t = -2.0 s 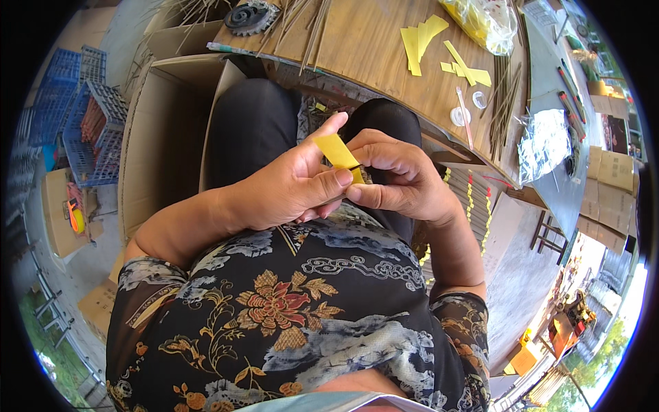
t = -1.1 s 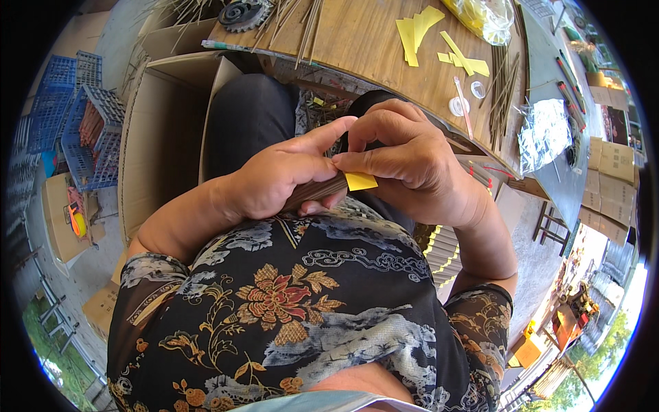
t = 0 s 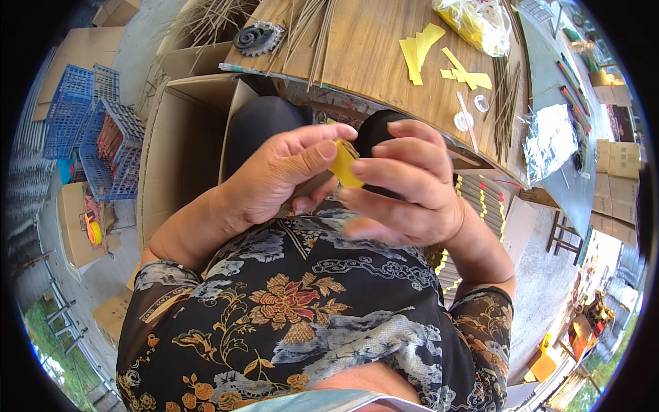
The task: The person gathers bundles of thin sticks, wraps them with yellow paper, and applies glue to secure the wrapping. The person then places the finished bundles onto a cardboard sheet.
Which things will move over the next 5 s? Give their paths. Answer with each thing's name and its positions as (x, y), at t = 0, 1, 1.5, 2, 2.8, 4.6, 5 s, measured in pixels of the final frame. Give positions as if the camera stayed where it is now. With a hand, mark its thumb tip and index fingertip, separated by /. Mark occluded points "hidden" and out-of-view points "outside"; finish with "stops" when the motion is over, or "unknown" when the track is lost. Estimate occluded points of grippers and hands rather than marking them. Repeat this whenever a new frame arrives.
bundle of thin brown sticks: (309, 190) (333, 205) (355, 232) (413, 231) (426, 141) (413, 119) (411, 117)
yellow paper strip: (346, 167) (349, 187) (378, 217) (413, 229) (451, 89) (431, 77) (431, 77)
left hand: (337, 140)/(357, 139) (337, 181)/(352, 172) (369, 204)/(392, 198) (422, 237)/(415, 228) (445, 71)/(454, 84) (418, 60)/(435, 72) (416, 60)/(433, 73)
right hand: (358, 211)/(368, 181) (347, 206)/(368, 193) (373, 249)/(377, 184) (397, 262)/(420, 204) (468, 127)/(470, 131) (473, 129)/(475, 132) (476, 133)/(475, 135)

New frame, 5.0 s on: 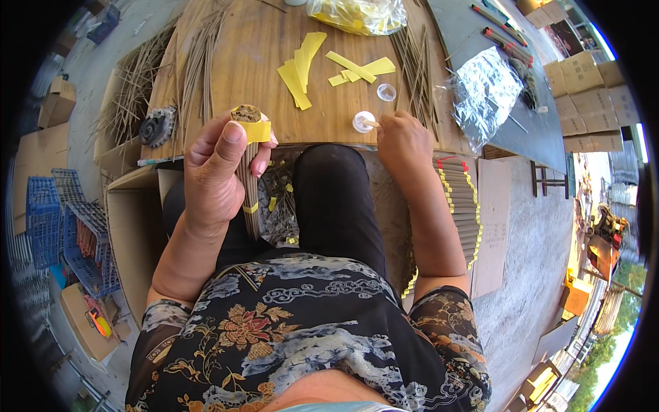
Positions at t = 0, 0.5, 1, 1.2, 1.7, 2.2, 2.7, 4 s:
bundle of thin brown sticks: (249, 185) (248, 189) (241, 205) (228, 219) (224, 228) (222, 227) (224, 225) (229, 228)
yellow paper strip: (255, 131) (249, 128) (232, 132) (215, 145) (205, 153) (204, 151) (207, 147) (204, 154)
flat wooden glue stick: (373, 124) (381, 123) (340, 124) (277, 139) (237, 159) (234, 170) (241, 162) (233, 170)
left hand: (226, 129)/(262, 120) (220, 127)/(258, 116) (200, 130)/(245, 119) (183, 140)/(233, 128) (182, 149)/(216, 133) (181, 151)/(222, 132) (179, 145)/(222, 130) (173, 146)/(231, 136)
right hand: (384, 130)/(386, 132) (401, 135)/(403, 136) (368, 143)/(354, 152) (317, 151)/(304, 165) (283, 166)/(274, 179) (281, 173)/(273, 183) (289, 165)/(279, 177) (279, 170)/(269, 188)

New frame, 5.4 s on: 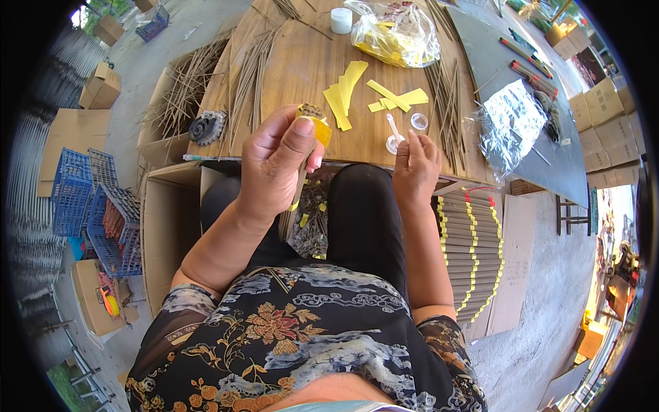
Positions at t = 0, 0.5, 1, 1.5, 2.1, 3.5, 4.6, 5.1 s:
bundle of thin brown sticks: (301, 183) (291, 228) (284, 242) (286, 226) (264, 194) (227, 199) (253, 151) (230, 151)
yellow paper strip: (320, 132) (314, 168) (298, 193) (295, 174) (256, 106) (287, 288) (294, 246) hidden
left hand: (302, 123)/(323, 119) (287, 166)/(329, 152) (265, 173)/(326, 180) (271, 154)/(330, 154) (219, 97)/(292, 89) (170, 132)/(186, 118) (154, 121)/(189, 77) (250, 140)/(236, 109)
right hand: (400, 145)/(410, 132) (306, 187)/(294, 136) (307, 205)/(290, 155) (308, 177)/(285, 140) (301, 172)/(288, 131) (227, 208)/(231, 204) (232, 165)/(237, 155) (238, 204)/(227, 164)

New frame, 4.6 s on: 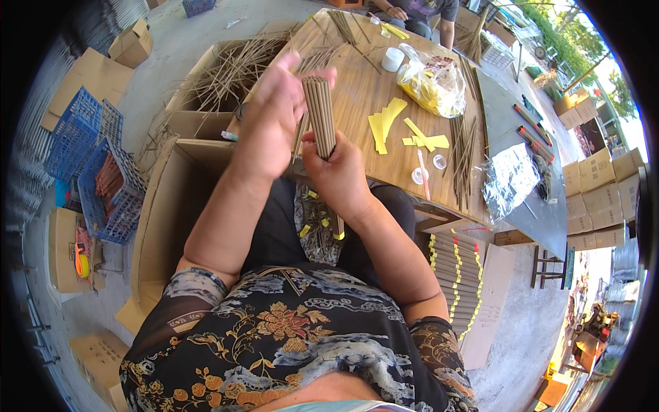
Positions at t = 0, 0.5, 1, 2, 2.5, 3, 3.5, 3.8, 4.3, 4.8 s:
bundle of thin brown sticks: (325, 144) (336, 133) (356, 232) (296, 274) (298, 202) (301, 194) (302, 194) (298, 196) (310, 219) (316, 242)
yellow paper strip: hidden hidden hidden hidden (379, 122) (378, 123) (370, 115) (348, 197) (321, 231) (324, 245)
left hand: (297, 76)/(312, 58) (379, 130)/(365, 104) (368, 240)/(371, 215) (313, 247)/(315, 267) (298, 199)/(301, 218) (302, 191)/(304, 210) (301, 191)/(304, 209) (298, 193)/(304, 210) (310, 223)/(321, 226) (318, 248)/(331, 238)
right hand: (304, 149)/(308, 143) (310, 183)/(313, 145) (367, 216)/(376, 209) (315, 263)/(308, 226) (367, 132)/(376, 131) (373, 134)/(383, 132) (371, 127)/(376, 118) (346, 184)/(339, 176) (329, 239)/(321, 239) (329, 252)/(327, 263)

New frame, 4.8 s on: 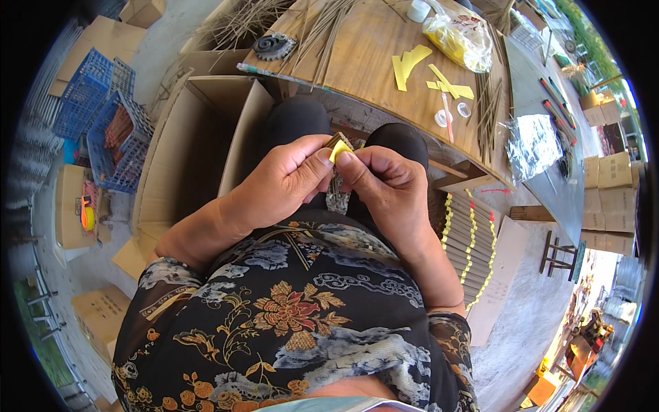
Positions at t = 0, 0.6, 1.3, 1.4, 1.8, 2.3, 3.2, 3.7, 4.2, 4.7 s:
bundle of thin brown sticks: (332, 149) (333, 146) (337, 146) (345, 150) (353, 162) (354, 188) (326, 214) (335, 217) (343, 169) (327, 190)
yellow paper strip: (340, 151) (339, 149) (344, 150) (347, 150) (341, 142) (353, 161) (362, 205) (367, 221) (362, 168) (356, 165)
left hand: (333, 153)/(348, 151) (325, 145)/(344, 159) (333, 150)/(348, 136) (338, 154)/(349, 133) (345, 168)/(363, 140) (358, 170)/(357, 129) (366, 182)/(387, 165) (373, 187)/(387, 200) (355, 155)/(352, 139) (346, 154)/(363, 158)
right hand: (345, 158)/(342, 176) (340, 159)/(340, 177) (345, 163)/(359, 154) (350, 164)/(351, 154) (364, 174)/(347, 169) (363, 193)/(356, 180) (374, 201)/(371, 193) (379, 217)/(372, 208) (360, 184)/(374, 168) (355, 183)/(369, 176)

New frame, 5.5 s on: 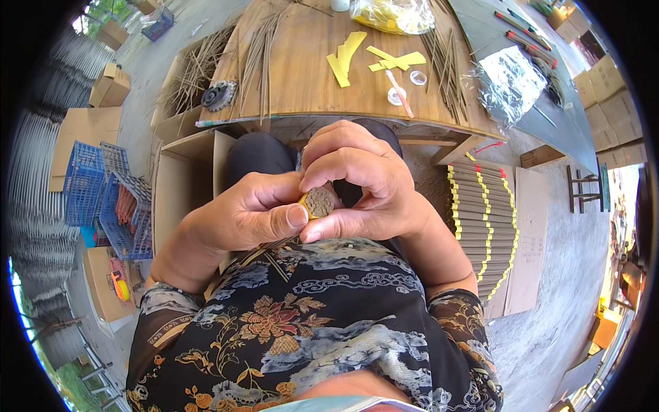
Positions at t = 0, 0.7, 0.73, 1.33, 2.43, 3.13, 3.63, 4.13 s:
bundle of thin brown sticks: (299, 227) (317, 126) (319, 124) (290, 128) (270, 139) (276, 140) stops
yellow paper strip: hidden (316, 177) (319, 176) (302, 194) (289, 207) (288, 207) (286, 209) (292, 209)
yellow paper strip: (307, 207) (333, 71) (334, 69) (290, 60) (251, 60) (262, 64) (262, 63) (258, 58)
flat wooden glue stick: (399, 94) (394, 88) (400, 87) (325, 95) (312, 89) (278, 99) (284, 96) (286, 75)
left hand: (308, 210)/(330, 210) (311, 61)/(336, 68) (313, 60)/(337, 66) (264, 56)/(298, 51) (225, 56)/(275, 58) (238, 61)/(282, 57) (236, 56)/(287, 59) (232, 49)/(287, 47)
right hand: (309, 238)/(312, 186) (403, 102)/(411, 112) (405, 101)/(411, 110) (346, 123)/(327, 110) (336, 114)/(318, 114) (315, 97)/(309, 123) (322, 95)/(312, 120) (320, 95)/(314, 85)

